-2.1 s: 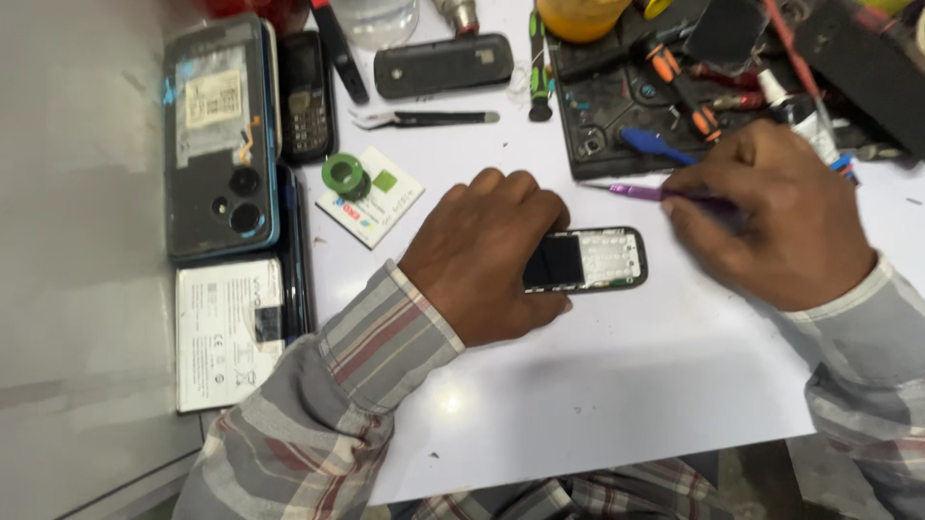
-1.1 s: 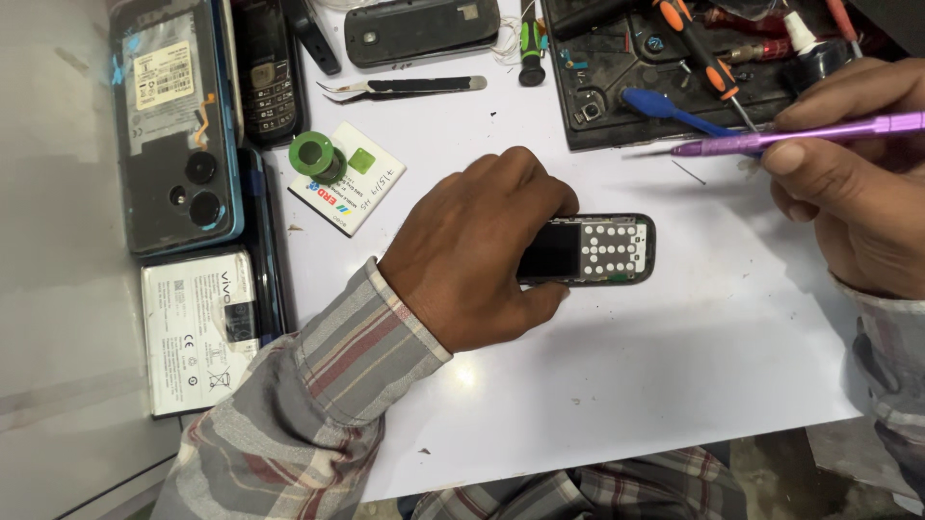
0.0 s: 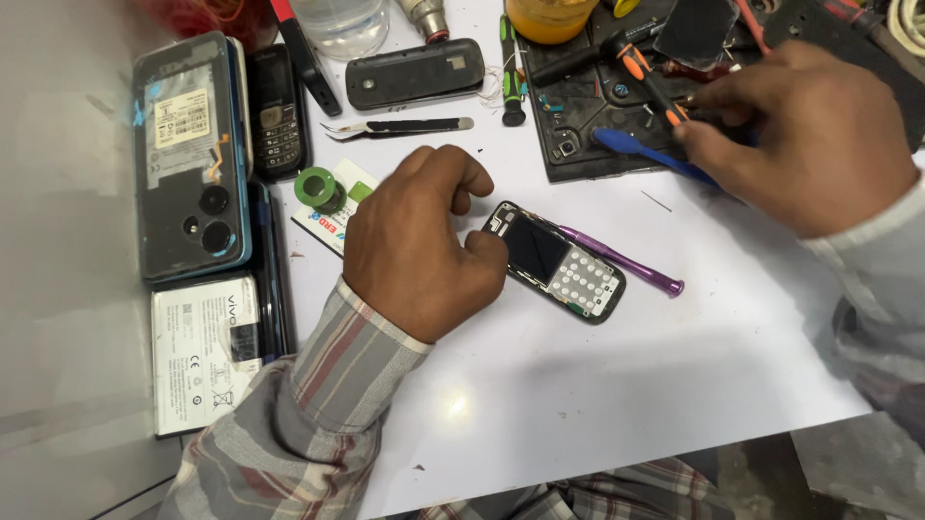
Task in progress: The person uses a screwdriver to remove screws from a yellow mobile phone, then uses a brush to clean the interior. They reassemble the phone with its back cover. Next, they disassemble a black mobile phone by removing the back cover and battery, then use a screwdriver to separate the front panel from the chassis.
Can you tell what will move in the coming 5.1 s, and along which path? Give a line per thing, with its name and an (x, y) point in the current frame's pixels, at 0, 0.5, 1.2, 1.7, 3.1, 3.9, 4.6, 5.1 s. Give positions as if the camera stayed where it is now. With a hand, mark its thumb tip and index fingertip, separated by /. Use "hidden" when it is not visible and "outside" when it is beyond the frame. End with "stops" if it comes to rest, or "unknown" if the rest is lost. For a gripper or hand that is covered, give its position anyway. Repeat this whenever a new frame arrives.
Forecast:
orange and black screwdriver: (653, 87) (746, 62) (749, 127) (733, 151) (729, 144) (746, 111) (725, 183) (726, 200)
phone board with screen and keypad: (554, 261) (556, 267) (534, 218) (530, 217) (514, 214) (543, 195) (521, 240) (519, 243)
black phone chassis: (554, 264) (556, 270) (535, 219) (530, 220) (514, 219) (543, 199) (522, 245) (519, 247)
left hand: (471, 241)/(472, 196) (508, 291)/(547, 208) (556, 264)/(525, 208) (563, 265)/(543, 217) (558, 250)/(535, 200) (534, 220)/(522, 191) (560, 274)/(539, 206) (554, 282)/(549, 215)
right hand: (702, 140)/(710, 106) (705, 114)/(720, 95) (691, 161)/(682, 145) (671, 182)/(672, 156) (676, 167)/(673, 141) (701, 125)/(678, 123) (660, 198)/(660, 165) (661, 211)/(646, 181)

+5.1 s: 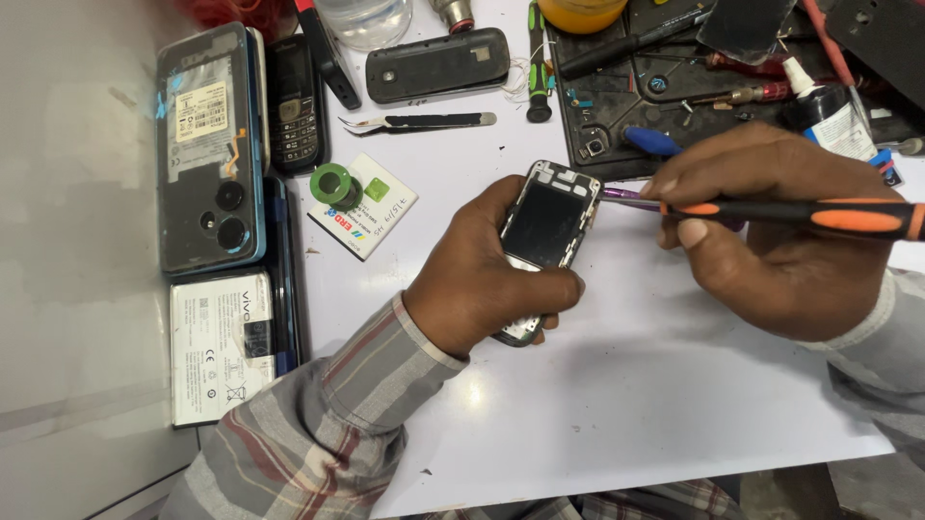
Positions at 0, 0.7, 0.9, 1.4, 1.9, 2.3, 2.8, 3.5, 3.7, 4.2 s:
orange and black screwdriver: (769, 212) (778, 149) (758, 212) (748, 224) (744, 237) (758, 233) (765, 131) (714, 154) (728, 167) (821, 83)
phone board with screen and keypad: (539, 246) (529, 232) (535, 233) (542, 237) (536, 236) (534, 229) (570, 219) (575, 246) (576, 249) (634, 201)
black phone chassis: (539, 250) (530, 236) (537, 237) (543, 241) (539, 239) (539, 232) (571, 223) (577, 250) (577, 253) (555, 240)
left hand: (573, 289)/(572, 217) (575, 266)/(562, 194) (586, 270)/(562, 201) (592, 290)/(564, 197) (589, 281)/(567, 198) (584, 271)/(565, 198) (543, 257)/(566, 158) (589, 322)/(583, 193) (596, 318)/(585, 193) (600, 263)/(588, 198)
right hand: (695, 220)/(680, 187) (721, 181)/(701, 144) (689, 233)/(673, 201) (671, 248)/(657, 218) (656, 256)/(650, 217) (677, 240)/(678, 205) (707, 176)/(666, 158) (661, 216)/(636, 181) (663, 222)/(648, 188) (724, 140)/(715, 126)

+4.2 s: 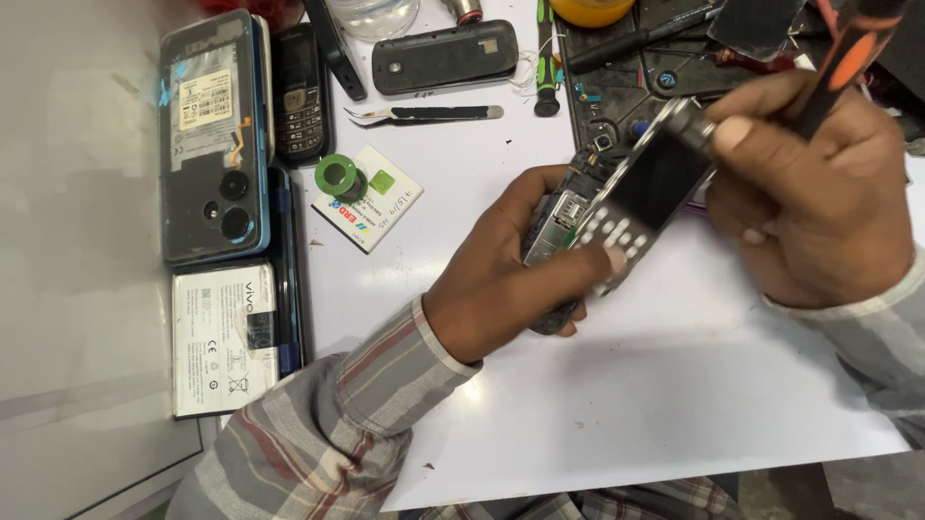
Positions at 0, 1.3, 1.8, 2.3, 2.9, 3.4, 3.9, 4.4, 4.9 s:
orange and black screwdriver: (834, 79) (670, 195) (677, 196) (796, 157) (749, 235) (757, 241) (800, 195) (730, 166) (695, 198)
phone board with screen and keypad: (646, 195) (617, 288) (610, 291) stops
black phone chassis: (561, 235) (541, 217) (545, 221) (562, 249) (566, 260) (557, 258) (572, 269) (583, 241) (590, 242)
left hand: (607, 259)/(594, 194) (524, 197)/(543, 164) (523, 198)/(543, 172) (549, 217)/(570, 199) (557, 230)/(580, 191) (547, 216)/(574, 184) (567, 235)/(581, 206) (568, 211)/(578, 174) (571, 217)/(585, 185)
right hand: (734, 137)/(725, 123) (649, 226)/(644, 205) (653, 215)/(652, 196) (811, 142)/(735, 141) (666, 230)/(652, 192) (683, 223)/(664, 184) (807, 195)/(753, 192) (667, 207)/(673, 207) (663, 236)/(667, 234)

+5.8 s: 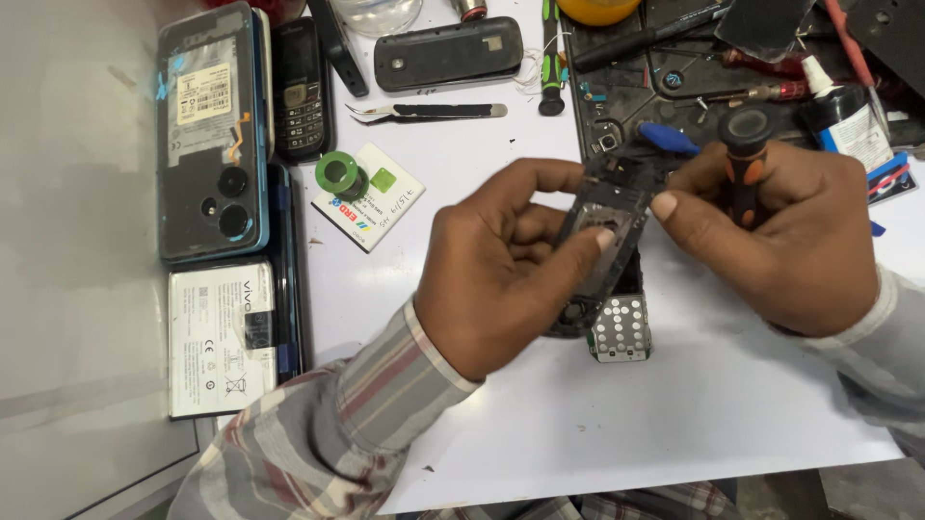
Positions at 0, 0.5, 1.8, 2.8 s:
orange and black screwdriver: (746, 176) (747, 218) (647, 304) (671, 335)
black phone chassis: (600, 246) (537, 210) (593, 264) (592, 284)
left hand: (594, 235)/(591, 186) (540, 192)/(527, 159) (570, 220)/(568, 196) (556, 239)/(548, 252)
right hand: (668, 209)/(682, 211) (699, 214)/(725, 231) (612, 320)/(645, 300) (610, 316)/(657, 310)

